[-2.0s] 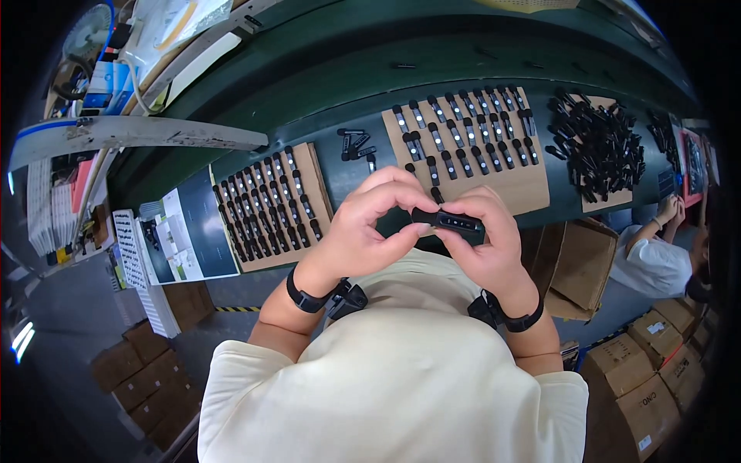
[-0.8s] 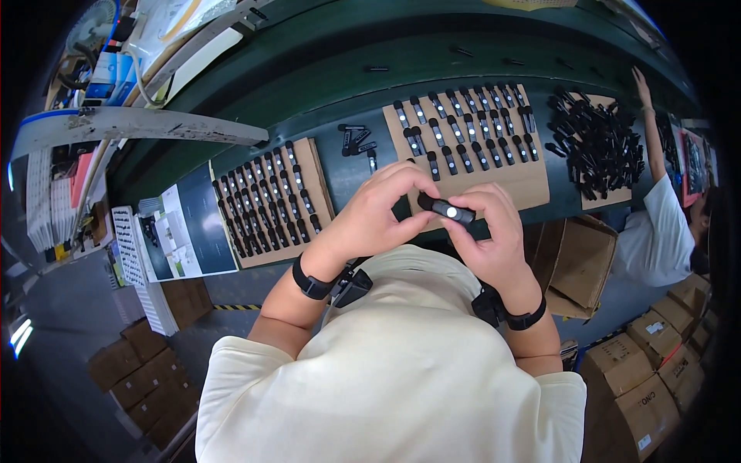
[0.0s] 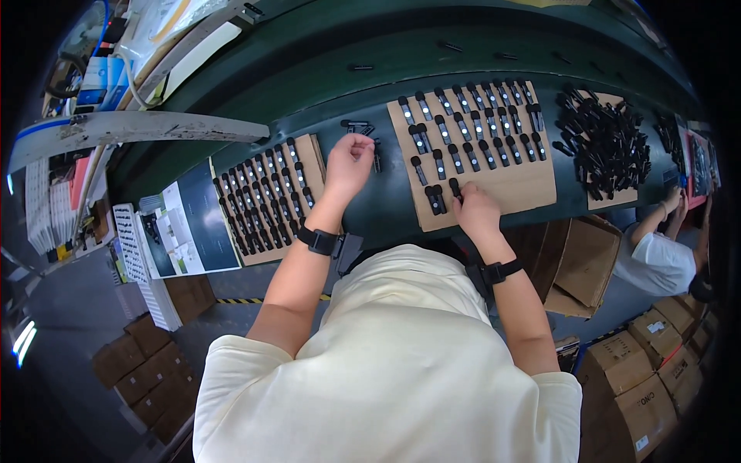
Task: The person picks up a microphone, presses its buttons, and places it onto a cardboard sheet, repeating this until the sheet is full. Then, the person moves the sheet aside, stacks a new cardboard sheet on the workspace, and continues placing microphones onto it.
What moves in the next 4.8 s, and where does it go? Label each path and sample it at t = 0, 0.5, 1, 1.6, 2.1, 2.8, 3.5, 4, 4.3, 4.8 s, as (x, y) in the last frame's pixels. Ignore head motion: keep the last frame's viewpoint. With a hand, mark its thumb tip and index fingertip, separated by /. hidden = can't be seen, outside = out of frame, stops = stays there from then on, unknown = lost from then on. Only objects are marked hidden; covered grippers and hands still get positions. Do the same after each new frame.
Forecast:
small black microphone: (361, 67) (361, 67) (343, 76) (444, 185) (463, 234) (455, 241) (479, 199) (471, 187) stops
small black microphone: (450, 46) (450, 46) (450, 46) (450, 46) (450, 46) (450, 46) (450, 46) (450, 46) (450, 46) (345, 37)
left hand: (370, 147)/(370, 143) (344, 89)/(339, 81) (344, 89)/(340, 82) (418, 199)/(425, 179) (436, 232)/(441, 211) (435, 229)/(443, 209) (404, 169)/(403, 156) (361, 118)/(357, 111) (351, 91)/(343, 81) (339, 86)/(335, 79)
right hand: (456, 201)/(466, 195) (474, 212)/(483, 203) (492, 217)/(494, 207) (439, 208)/(445, 172) (451, 228)/(457, 210) (446, 235)/(459, 215) (478, 207)/(485, 200) (470, 197)/(480, 190) (485, 209)/(493, 198) (498, 213)/(503, 202)

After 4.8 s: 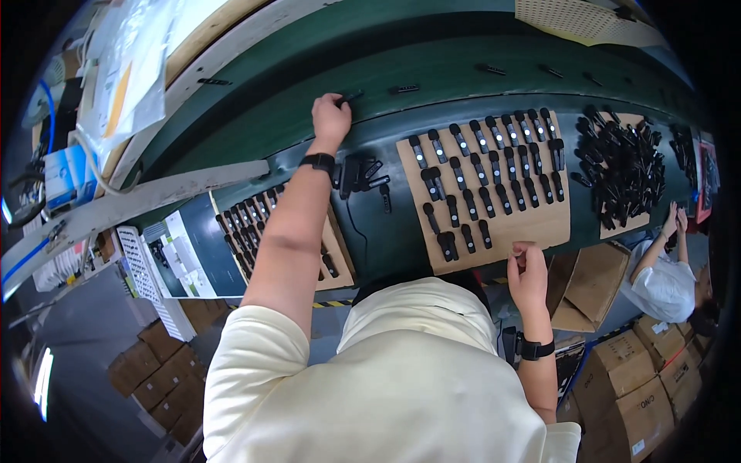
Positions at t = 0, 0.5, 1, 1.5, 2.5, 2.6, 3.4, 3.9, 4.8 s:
small black microphone: (348, 98) (463, 337) (467, 411) (466, 384) (502, 230) stops
small black microphone: (404, 89) (404, 89) (404, 89) (404, 89) (404, 89) (404, 89) (331, 120) (466, 291) (464, 390)
left hand: (342, 107)/(337, 99) (437, 254)/(443, 237) (449, 313)/(457, 298) (451, 308)/(454, 297) (352, 153)/(349, 144) (344, 147)/(341, 138) (332, 124)/(326, 114) (435, 253)/(444, 236) (456, 332)/(452, 309)
right hand: (511, 259)/(517, 249) (467, 271)/(480, 242) (461, 307)/(470, 300) (467, 306)/(480, 293) (500, 235)/(508, 232) (500, 233)/(509, 230) (509, 248)/(511, 237) (474, 262)/(488, 239) (461, 322)/(471, 323)

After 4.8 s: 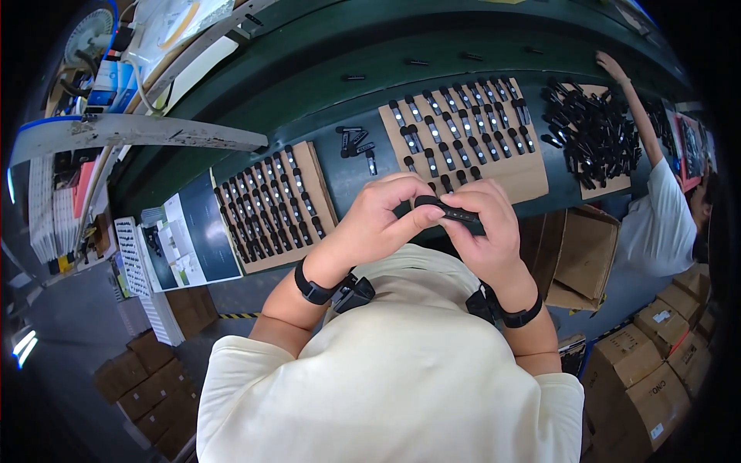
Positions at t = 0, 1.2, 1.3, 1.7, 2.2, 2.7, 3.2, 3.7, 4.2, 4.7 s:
small black microphone: (448, 212) (492, 187) (496, 184) (491, 175) stops
small black microphone: (354, 78) (354, 78) (354, 78) (354, 78) (358, 87) (362, 95) (436, 167) (440, 192) (446, 197) (507, 177)
left hand: (438, 220)/(431, 204) (398, 174)/(398, 161) (380, 163)/(378, 153) (337, 122)/(332, 115) (309, 106)/(302, 94) (365, 121)/(363, 110) (421, 199)/(422, 176) (421, 213)/(420, 192) (426, 208)/(432, 185) (387, 156)/(386, 147)
right hand: (442, 216)/(449, 198) (490, 197)/(496, 194) (494, 194)/(501, 191) (491, 189)/(498, 183) (511, 210)/(513, 199) (468, 169)/(469, 148) (436, 202)/(440, 175) (440, 211)/(446, 187) (449, 210)/(457, 193) (504, 189)/(512, 181)

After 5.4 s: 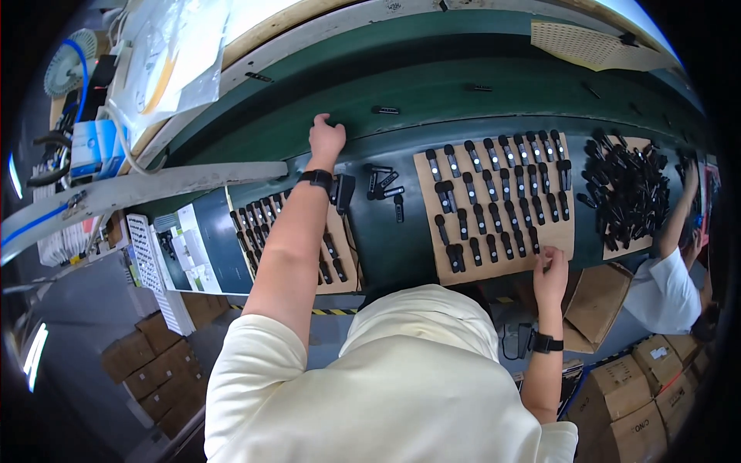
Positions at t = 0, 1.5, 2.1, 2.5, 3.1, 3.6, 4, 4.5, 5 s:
small black microphone: (329, 120) (374, 207) hidden hidden hidden (375, 212) stops
small black microphone: (386, 110) (387, 216) stops
small black microphone: (479, 88) (479, 88) (479, 88) (479, 88) (415, 140) (478, 324) (471, 356) (470, 357) (472, 364)
left hand: (336, 124)/(328, 121) (386, 224)/(378, 214) (393, 174)/(378, 160) (407, 106)/(401, 90) (418, 145)/(416, 135) (455, 316)/(464, 300) (454, 339)/(459, 325) (459, 340)/(469, 326) (462, 329)/(474, 317)
right hand: (539, 259)/(546, 252) (522, 280)/(525, 269) (520, 279)/(524, 269) (532, 292)/(536, 281) (525, 268)/(527, 254) (476, 312)/(484, 301) (471, 330)/(481, 330) (474, 332)/(489, 320) (462, 336)/(480, 333)

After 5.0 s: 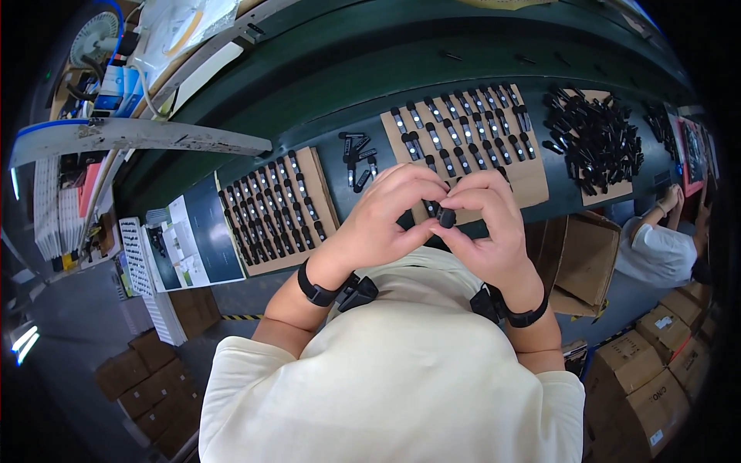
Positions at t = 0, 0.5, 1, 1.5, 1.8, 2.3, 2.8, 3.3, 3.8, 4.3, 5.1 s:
small black microphone: (443, 215) (455, 208) (522, 180) (517, 176) stops
small black microphone: (452, 56) (452, 56) (452, 56) (452, 56) (452, 56) (415, 39) (458, 120) (464, 190) (472, 214) (480, 221) (527, 185)
left hand: (437, 226)/(442, 200) (431, 216)/(437, 196) (389, 170)/(386, 159) (376, 87)/(374, 83) (391, 72)/(388, 64) (393, 76)/(389, 69) (436, 159)/(440, 138) (442, 216)/(448, 188) (445, 234)/(449, 203) (447, 229)/(460, 204) (438, 193)/(437, 171)
right hand: (437, 225)/(449, 202) (465, 221)/(470, 208) (521, 192)/(527, 190) (524, 198)/(530, 190) (532, 223)/(536, 214) (528, 217)/(531, 206) (474, 168)/(478, 136) (463, 213)/(470, 188) (463, 229)/(473, 209) (468, 232)/(479, 210) (523, 196)/(531, 191)

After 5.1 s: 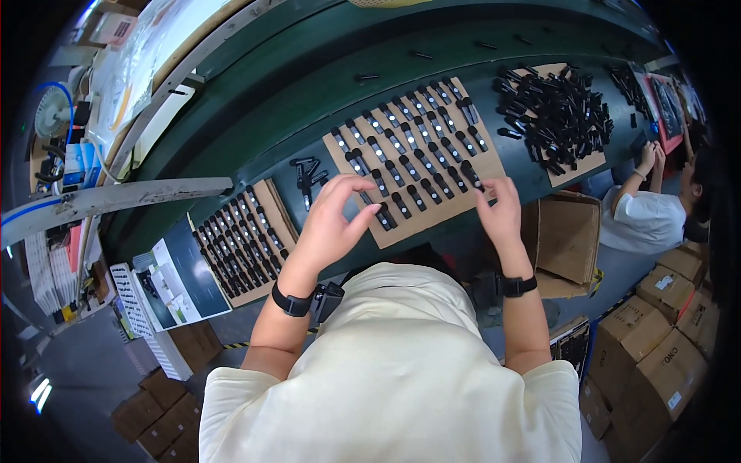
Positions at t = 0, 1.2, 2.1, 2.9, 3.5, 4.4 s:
small black microphone: (476, 182) (480, 167) stops
small black microphone: (367, 76) (337, 94) (369, 199) (374, 233) (383, 237) (497, 169)
left hand: (375, 212)/(370, 190) (329, 98)/(326, 91) (351, 205)/(350, 185) (360, 250)/(353, 229) (378, 245)/(377, 220) (361, 204)/(356, 190)
right hand: (479, 192)/(486, 185) (503, 216)/(506, 208) (378, 209)/(370, 181) (380, 249)/(381, 222) (377, 247)/(375, 226) (498, 179)/(504, 177)

